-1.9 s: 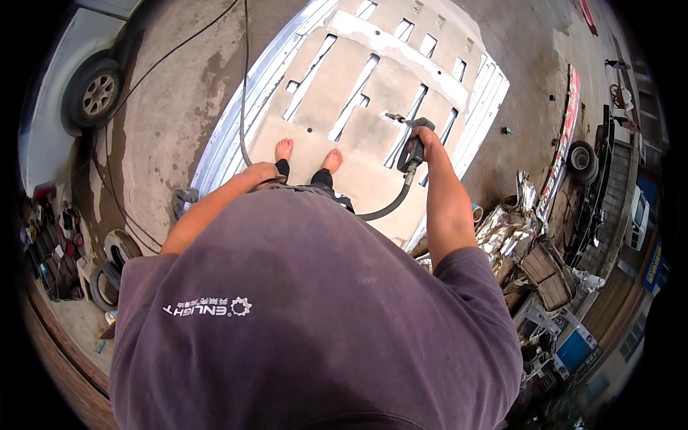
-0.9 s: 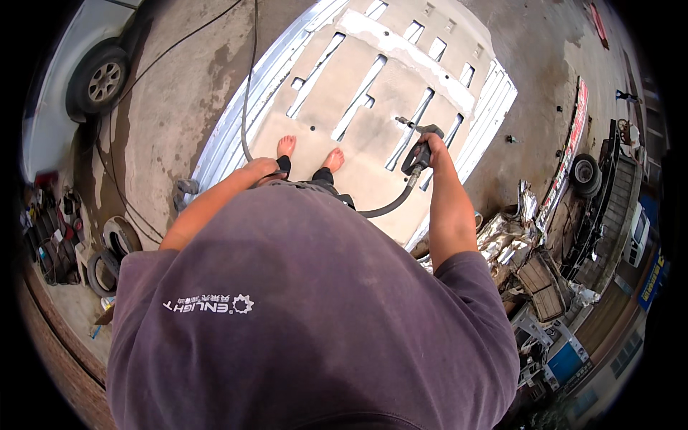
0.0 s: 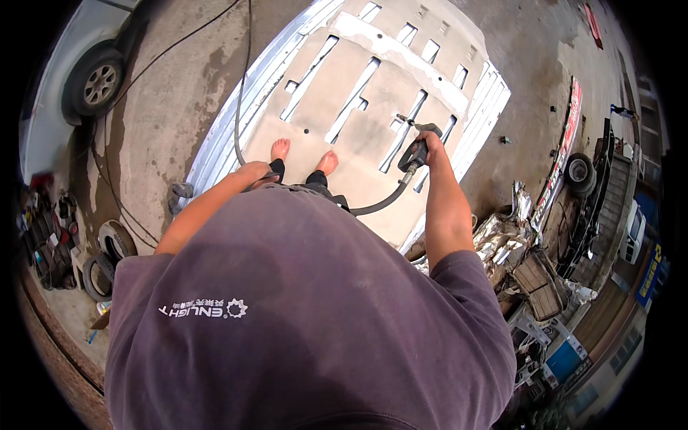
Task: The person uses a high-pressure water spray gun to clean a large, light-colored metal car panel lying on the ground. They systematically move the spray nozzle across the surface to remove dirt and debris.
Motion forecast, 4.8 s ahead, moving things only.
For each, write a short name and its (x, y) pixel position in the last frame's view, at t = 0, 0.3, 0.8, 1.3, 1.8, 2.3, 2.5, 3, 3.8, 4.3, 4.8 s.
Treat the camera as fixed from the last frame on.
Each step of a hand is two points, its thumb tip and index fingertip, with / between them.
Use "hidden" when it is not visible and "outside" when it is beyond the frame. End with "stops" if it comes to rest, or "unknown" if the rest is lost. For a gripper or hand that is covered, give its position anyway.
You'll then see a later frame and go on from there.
black pressure washer spray gun: (418, 142) (419, 145) (424, 142) (427, 140) (423, 144) (420, 136) (418, 136) (409, 133) (405, 132) (399, 128) (401, 117)
dark pressure washer hose: (239, 154) (238, 155) (238, 154) (239, 151) (238, 152) (236, 155) (235, 157) (231, 161) (229, 157) (226, 154) (217, 151)
left hand: (277, 179)/(263, 182) (275, 179)/(262, 181) (273, 177)/(262, 179) (273, 176)/(261, 180) (274, 177)/(259, 182) (272, 180)/(258, 184) (269, 183)/(255, 185) (266, 184)/(252, 185) (262, 180)/(249, 184) (258, 179)/(243, 183) (248, 173)/(233, 178)
right hand: (418, 136)/(418, 138) (418, 136)/(418, 140) (420, 136)/(420, 138) (425, 135)/(425, 137) (421, 139)/(421, 141) (414, 134)/(414, 136) (412, 133)/(413, 134) (406, 130)/(406, 132) (400, 130)/(401, 132) (392, 126)/(393, 128) (396, 113)/(397, 116)

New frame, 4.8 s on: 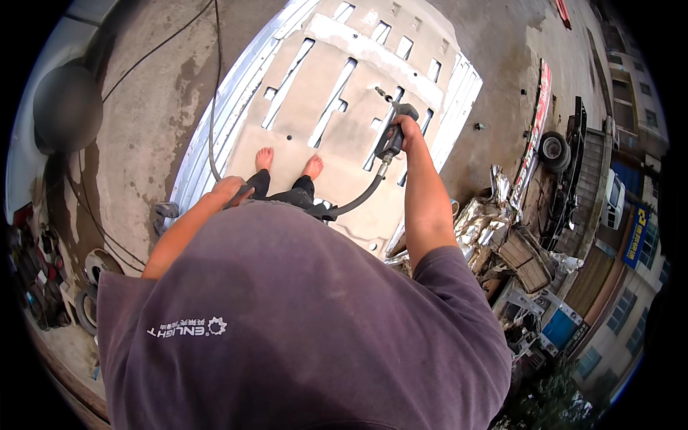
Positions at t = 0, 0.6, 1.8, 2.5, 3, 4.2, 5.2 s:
black pressure washer spray gun: (398, 124) (365, 105) (346, 94) (335, 107) (329, 126) (318, 182) (286, 203)
dark pressure washer hose: (215, 172) (212, 161) (198, 163) (202, 164) (206, 166) (221, 219) (195, 232)
left hand: (252, 192)/(236, 199) (245, 185)/(238, 191) (232, 185)/(227, 191) (239, 180)/(228, 189) (242, 187)/(229, 194) (260, 242)/(251, 241) (225, 252)/(221, 247)
right hand: (393, 120)/(394, 123) (358, 111)/(359, 114) (335, 99)/(338, 102) (327, 114)/(329, 117) (321, 135)/(324, 137) (313, 194)/(315, 194) (280, 213)/(283, 214)

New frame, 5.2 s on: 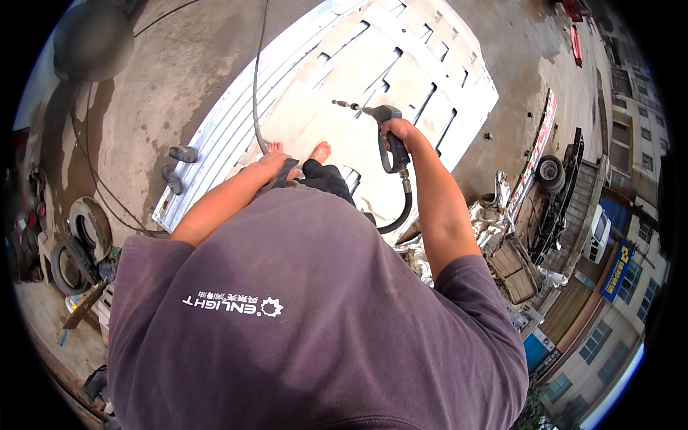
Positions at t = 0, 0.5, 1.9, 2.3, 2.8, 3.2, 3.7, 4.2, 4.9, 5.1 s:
black pressure washer spray gun: (390, 123) (384, 117) (394, 137) (399, 136) (400, 135) (400, 138) (392, 141) (381, 128) (349, 107) (342, 102)
dark pressure washer hose: (262, 144) (248, 143) (243, 147) (238, 147) (234, 149) stops
left hand: (296, 170)/(287, 169) (284, 169)/(273, 163) (279, 169)/(269, 170) (273, 174)/(267, 165) (269, 175)/(261, 173) (266, 176)/(258, 175) (272, 179)/(265, 168) (271, 180)/(265, 156) (266, 173)/(259, 175) (266, 173)/(258, 176)
right hand: (382, 131)/(383, 134) (376, 123)/(377, 126) (388, 140)/(388, 142) (391, 139)/(392, 143) (393, 138)/(393, 140) (392, 140)/(393, 141) (385, 145)/(385, 147) (373, 133)/(374, 136) (343, 115)/(344, 117) (338, 111)/(340, 112)

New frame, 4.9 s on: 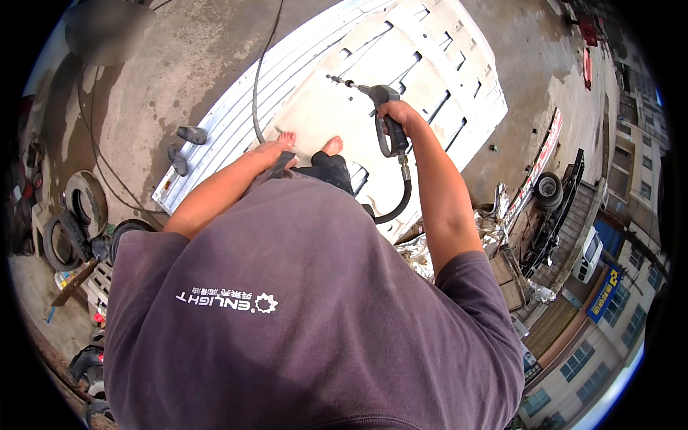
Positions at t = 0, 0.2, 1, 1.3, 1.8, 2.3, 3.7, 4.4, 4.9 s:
black pressure washer spray gun: (386, 106) (380, 100) (378, 96) (380, 96) (381, 94) (384, 93) (423, 108) (455, 191) (452, 212)
dark pressure washer hose: (259, 134) (260, 134) (260, 138) (259, 139) (258, 140) (256, 140) (255, 134) (290, 97) (299, 120)
left hand: (296, 161)/(286, 162) (295, 161)/(285, 163) (296, 164)/(286, 166) (296, 165)/(284, 168) (294, 166)/(282, 170) (292, 166)/(281, 170) (289, 168)/(276, 168) (329, 129)/(307, 126) (335, 152)/(306, 154)
right hand: (379, 114)/(379, 116) (375, 108)/(376, 110) (372, 105)/(374, 106) (373, 106)/(375, 107) (373, 102)/(375, 104) (376, 99)/(378, 101) (413, 109)/(413, 110) (452, 186)/(450, 187) (454, 204)/(452, 205)

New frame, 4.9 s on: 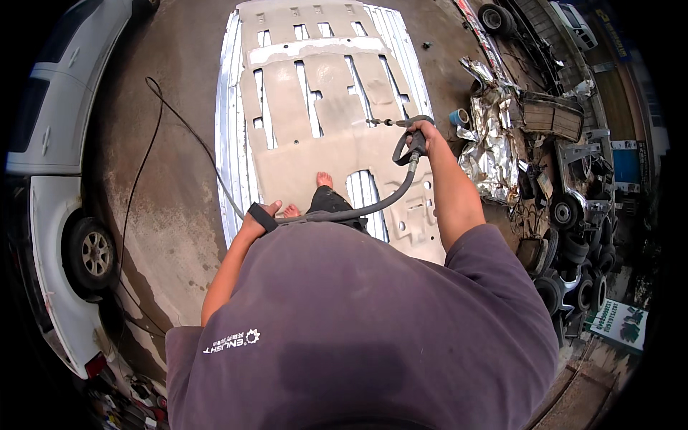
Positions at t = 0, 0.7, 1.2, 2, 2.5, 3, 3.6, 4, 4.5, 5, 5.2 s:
black pressure washer spray gun: (416, 133) (406, 111) (407, 85) (393, 76) (383, 79) (380, 80) (381, 85) (378, 83) (374, 80) (371, 85) (370, 84)
dark pressure washer hose: (241, 212) (245, 185) (258, 146) (252, 143) (249, 158) (247, 162) (249, 163) (245, 168) stops
left hand: (281, 203)/(269, 223) (276, 170)/(267, 198) (293, 131)/(298, 154) (260, 127)/(254, 146) (256, 147)/(254, 147) (254, 142)/(253, 153) (256, 144)/(255, 153) (253, 146)/(250, 164) (255, 145)/(252, 164) (253, 145)/(249, 170) (253, 147)/(249, 175)
right hand: (410, 127)/(410, 130) (402, 103)/(402, 107) (405, 77)/(405, 80) (391, 67)/(390, 70) (381, 70)/(379, 73) (377, 71)/(376, 74) (377, 75)/(376, 79) (373, 73)/(373, 76) (370, 72)/(371, 75) (367, 75)/(366, 78) (366, 74)/(363, 78)

